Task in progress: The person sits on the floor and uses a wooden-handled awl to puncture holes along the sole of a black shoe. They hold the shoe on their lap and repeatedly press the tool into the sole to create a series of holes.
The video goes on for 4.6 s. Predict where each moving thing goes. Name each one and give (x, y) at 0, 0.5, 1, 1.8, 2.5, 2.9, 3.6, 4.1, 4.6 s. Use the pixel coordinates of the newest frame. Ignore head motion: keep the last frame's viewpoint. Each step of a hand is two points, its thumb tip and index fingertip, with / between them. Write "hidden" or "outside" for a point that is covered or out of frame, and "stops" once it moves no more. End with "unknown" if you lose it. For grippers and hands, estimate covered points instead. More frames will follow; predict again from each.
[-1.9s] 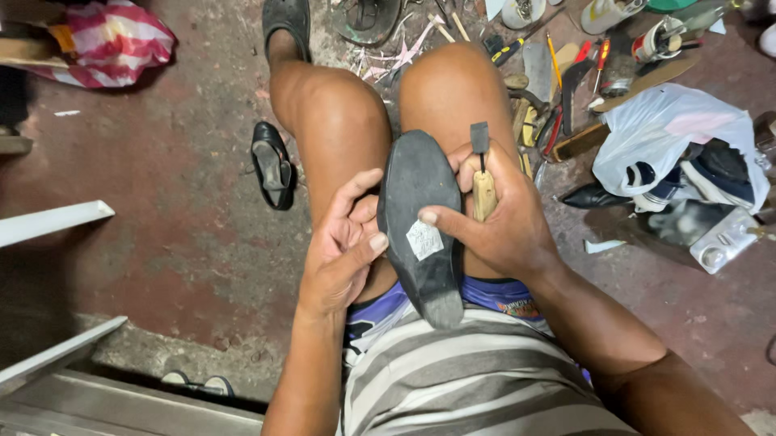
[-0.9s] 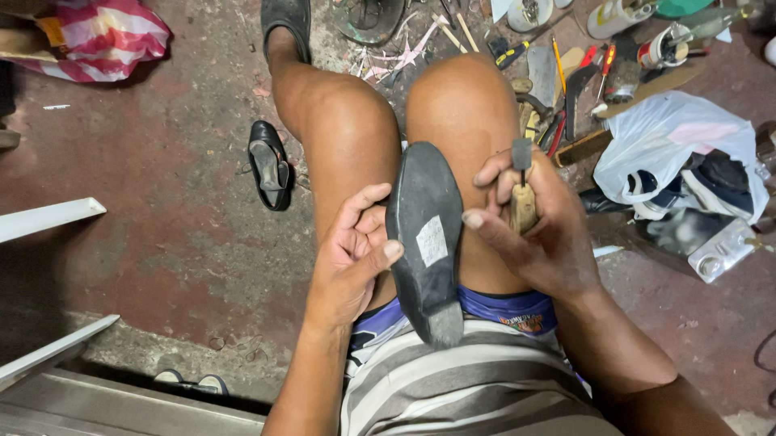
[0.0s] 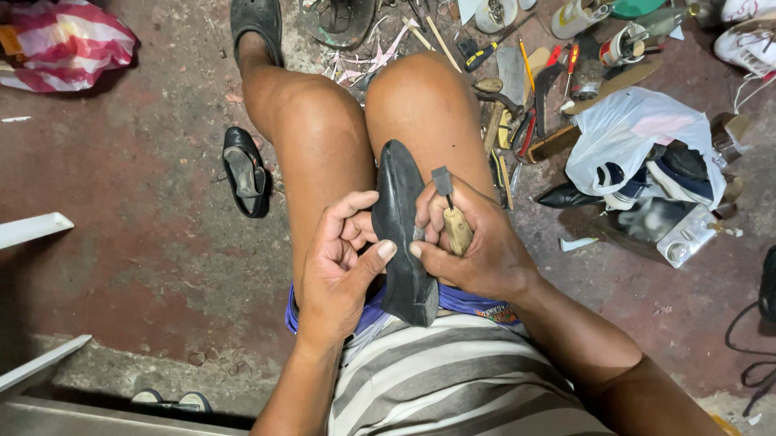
black shoe with white sole label: (404, 233) (401, 231) (399, 228) (396, 234) (396, 234) (396, 234) (378, 243) (309, 234) (343, 229)
wooden-handled awl: (453, 216) (442, 214) (440, 227) (476, 222) (477, 221) hidden hidden (435, 227) (441, 167)
left hand: (389, 246)/(373, 196) (381, 243)/(364, 194) (394, 254)/(367, 195) (331, 235)/(320, 209) (272, 222)/(294, 228) (355, 170)/(365, 147) (349, 179)/(345, 187) (196, 253)/(221, 244) (260, 302)/(275, 284)
right hand: (412, 250)/(431, 228) (408, 253)/(419, 221) (413, 250)/(437, 228) (477, 219)/(464, 219) (470, 229)/(456, 221) (603, 233)/(577, 221) (608, 259)/(588, 243) (399, 255)/(402, 188) (414, 199)/(384, 144)

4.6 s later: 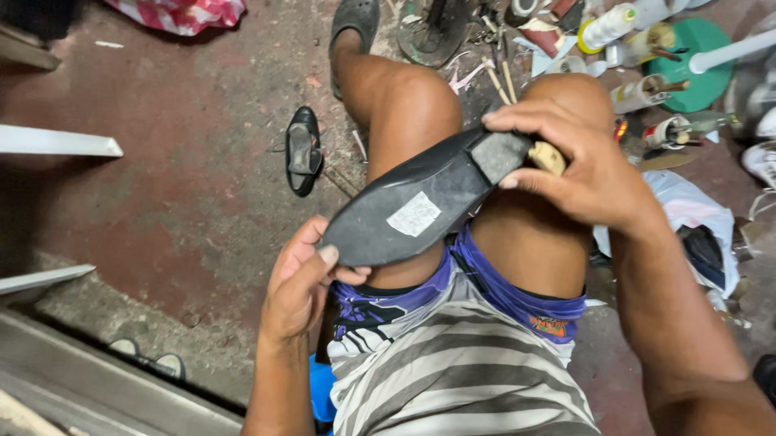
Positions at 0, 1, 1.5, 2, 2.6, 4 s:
black shoe with white sole label: (421, 201) (468, 136) (481, 145) (455, 136) (443, 144) (433, 138)
wooden-handled awl: (544, 156) (604, 183) (611, 177) (590, 237) (590, 243) (571, 211)
left hand: (331, 250)/(344, 238) (525, 234)/(514, 201) (524, 232)/(520, 219) (510, 210)/(503, 198) (518, 222)/(508, 205) (506, 211)/(494, 196)
right hand: (506, 184)/(495, 124) (568, 188)/(567, 160) (578, 182)/(599, 138) (582, 237)/(585, 208) (578, 244)/(585, 205) (565, 242)/(582, 205)

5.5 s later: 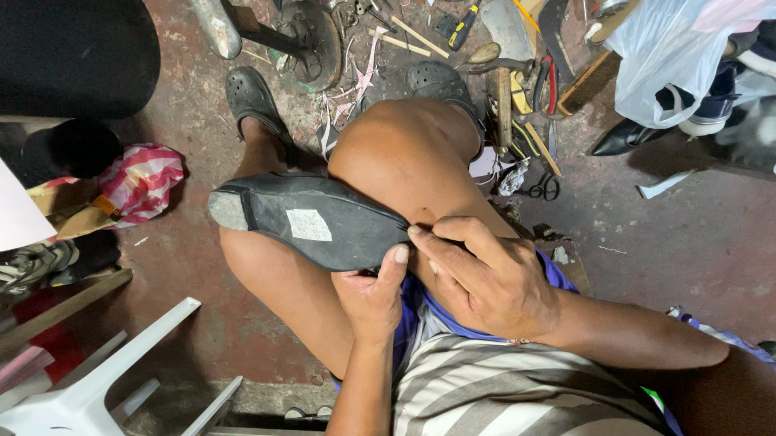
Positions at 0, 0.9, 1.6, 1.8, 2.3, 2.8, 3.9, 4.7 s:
wooden-handled awl: (420, 234) (382, 224) (419, 233) (418, 234) (419, 233) (415, 232) (401, 222) (413, 224)
left hand: (402, 248)/(392, 235) (403, 251)/(389, 234) (403, 252)/(392, 237) (403, 253)/(392, 237) (404, 253)/(392, 239) (404, 252)/(392, 239) (400, 250)/(391, 236) (379, 247)/(372, 231)
right hand: (438, 261)/(419, 232) (418, 256)/(398, 224) (435, 261)/(418, 231) (434, 264)/(418, 233) (437, 261)/(418, 230) (433, 260)/(413, 230) (414, 253)/(397, 222) (432, 252)/(410, 222)

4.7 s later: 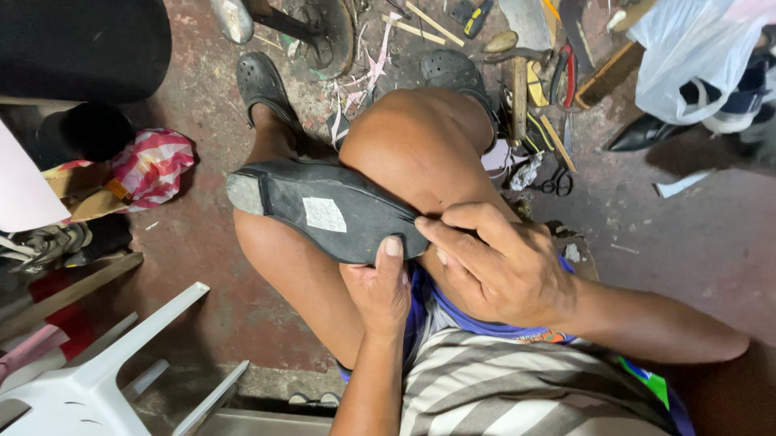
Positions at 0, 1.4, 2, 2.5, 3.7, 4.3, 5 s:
wooden-handled awl: (429, 222) (434, 238) (418, 228) (401, 221) (408, 226) (407, 225) (383, 212)
left hand: (391, 241)/(385, 225) (396, 246)/(391, 230) (398, 247)/(391, 230) (394, 245)/(388, 228) (403, 249)/(398, 231) (405, 249)/(400, 230) (408, 248)/(406, 241)
right hand: (447, 250)/(426, 219) (443, 249)/(425, 217) (434, 260)/(420, 229) (423, 250)/(407, 222) (430, 258)/(412, 228) (430, 256)/(415, 226) (417, 247)/(396, 215)

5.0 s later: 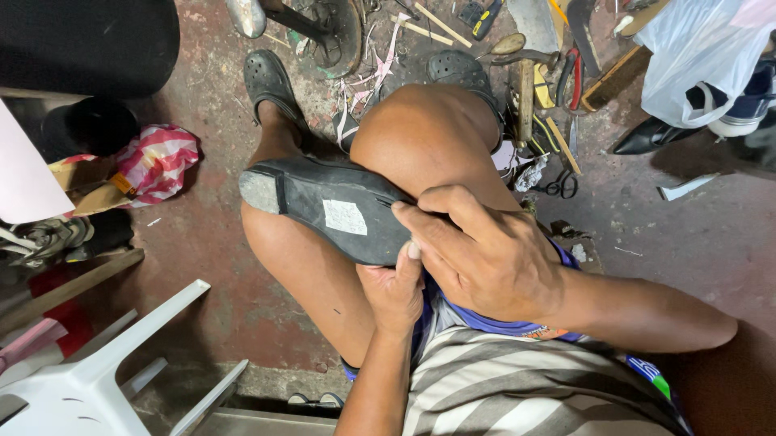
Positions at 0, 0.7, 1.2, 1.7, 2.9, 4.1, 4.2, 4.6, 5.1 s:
black shoe with white sole label: (337, 210) (337, 210) (318, 227) (325, 221) (339, 219) stops
wooden-handled awl: (392, 205) (415, 217) (437, 240) (429, 249) (448, 253) (419, 234) (423, 235) (414, 232) (399, 220)
left hand: (413, 243)/(411, 237) (414, 245)/(408, 231) (418, 294)/(400, 244) (415, 293)/(404, 241) (410, 261)/(395, 235) (417, 256)/(401, 232) (416, 257)/(399, 233) (412, 253)/(398, 231) (413, 252)/(394, 226)
right hand: (425, 241)/(405, 207) (441, 253)/(425, 220) (417, 276)/(408, 231) (410, 277)/(395, 231) (446, 262)/(435, 230) (448, 272)/(434, 235) (449, 272)/(435, 234) (442, 264)/(426, 233) (432, 251)/(410, 219)

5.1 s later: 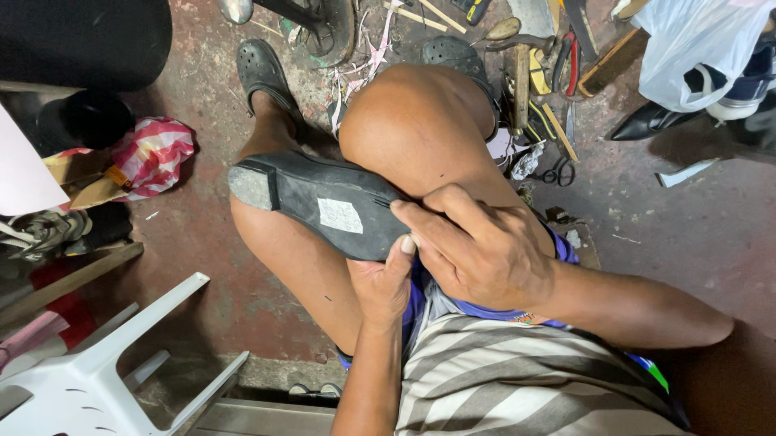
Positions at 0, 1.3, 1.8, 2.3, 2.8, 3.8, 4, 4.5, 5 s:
wooden-handled awl: (390, 205) (388, 200) (409, 216) (407, 216) (408, 223) (410, 228) (408, 224) (406, 214) (410, 224)
left hand: (407, 239)/(388, 213) (410, 243)/(390, 216) (376, 242)/(374, 222) (378, 243)/(375, 221) (367, 246)/(366, 218) (372, 240)/(363, 214) stops
right hand: (424, 235)/(401, 204) (422, 234)/(401, 200) (439, 252)/(423, 220) (438, 251)/(422, 217) (437, 260)/(421, 227) (437, 260)/(424, 225) (435, 258)/(422, 224) (431, 249)/(414, 216) (437, 259)/(425, 224)

